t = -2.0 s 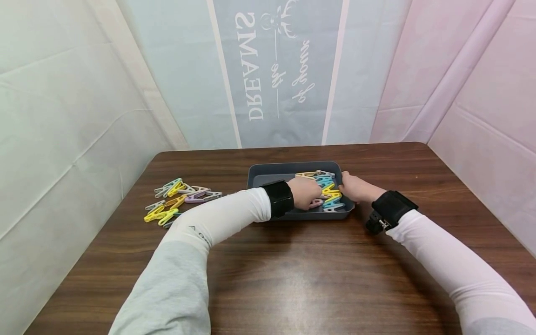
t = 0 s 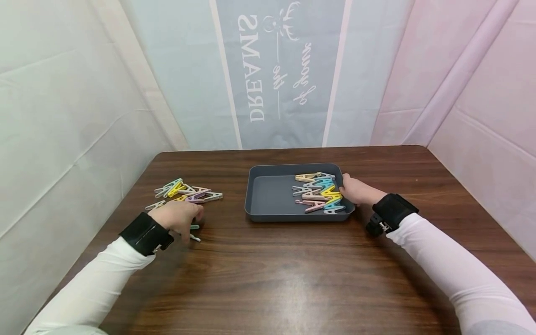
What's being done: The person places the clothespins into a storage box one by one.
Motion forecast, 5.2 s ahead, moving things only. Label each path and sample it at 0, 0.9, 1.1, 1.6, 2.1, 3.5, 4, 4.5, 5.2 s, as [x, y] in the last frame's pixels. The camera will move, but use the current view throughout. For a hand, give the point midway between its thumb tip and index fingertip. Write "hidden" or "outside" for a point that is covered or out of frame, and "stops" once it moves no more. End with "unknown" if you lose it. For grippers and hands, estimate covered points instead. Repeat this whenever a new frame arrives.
mint green clothespin: [193, 234] [198, 232] [199, 229] [232, 198] [282, 198] hidden [305, 212] stops
left hand: [194, 235] [200, 233] [203, 229] [235, 201] [286, 199] [321, 210] [304, 199] [240, 182] [212, 198]

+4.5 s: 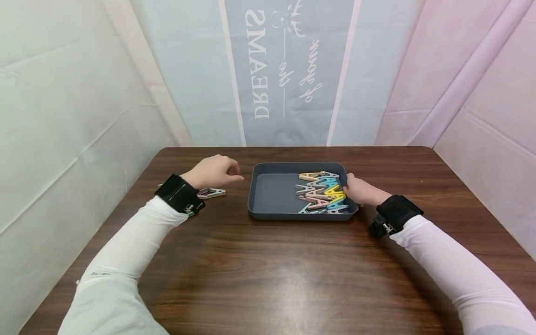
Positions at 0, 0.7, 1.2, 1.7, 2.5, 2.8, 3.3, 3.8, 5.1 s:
light gray clothespin: [214, 193] [217, 193] [216, 193] [221, 193] [225, 188] [242, 170] [285, 171] [298, 177] [305, 182]
left hand: [244, 179] [215, 195] [214, 195] [219, 194] [225, 189] [242, 175] [284, 174] [297, 177] [303, 180]

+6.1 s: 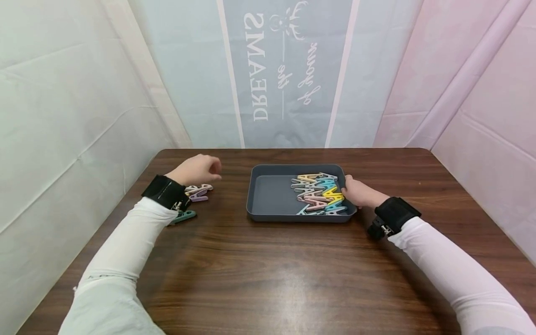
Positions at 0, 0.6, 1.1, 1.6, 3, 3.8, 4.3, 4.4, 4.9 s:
purple clothespin: [198, 196] [202, 195] [205, 192] [210, 186] [289, 177] [295, 179] [288, 181] stops
left hand: [222, 176] [202, 197] [208, 198] [212, 192] [288, 180] [298, 180] [294, 179] [292, 177] [265, 169]

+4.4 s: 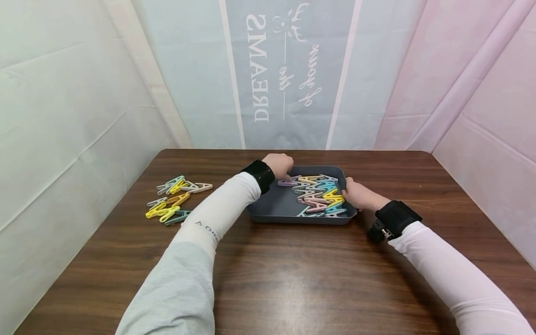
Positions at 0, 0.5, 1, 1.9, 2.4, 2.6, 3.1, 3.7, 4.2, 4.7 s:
beige clothespin: [200, 188] [200, 188] [200, 188] [204, 186] [209, 184] [216, 177] [252, 174] [277, 185] [283, 186] [291, 188]
left hand: [293, 178] [266, 169] [213, 175] [200, 188] [205, 186] [213, 181] [249, 178] [274, 188] [282, 189] [287, 190]

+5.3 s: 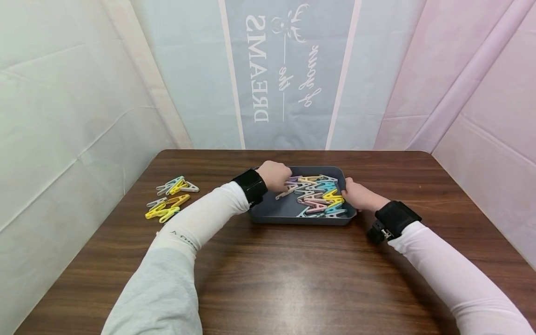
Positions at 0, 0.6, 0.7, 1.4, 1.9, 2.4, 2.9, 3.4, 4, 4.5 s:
off-white clothespin: [189, 187] [189, 187] [189, 187] [189, 187] [192, 187] [194, 187] [207, 168] [240, 165] [278, 190] [284, 202]
left hand: [289, 187] [252, 173] [243, 171] [189, 178] [188, 185] [189, 185] [206, 170] [240, 168] [280, 197] [284, 208]

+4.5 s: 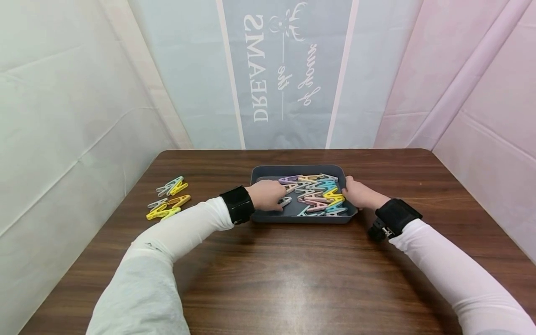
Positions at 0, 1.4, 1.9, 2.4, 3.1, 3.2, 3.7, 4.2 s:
left hand: [285, 207] [293, 204] [281, 190] [219, 168] [170, 178] [166, 183] [163, 193] [165, 194]

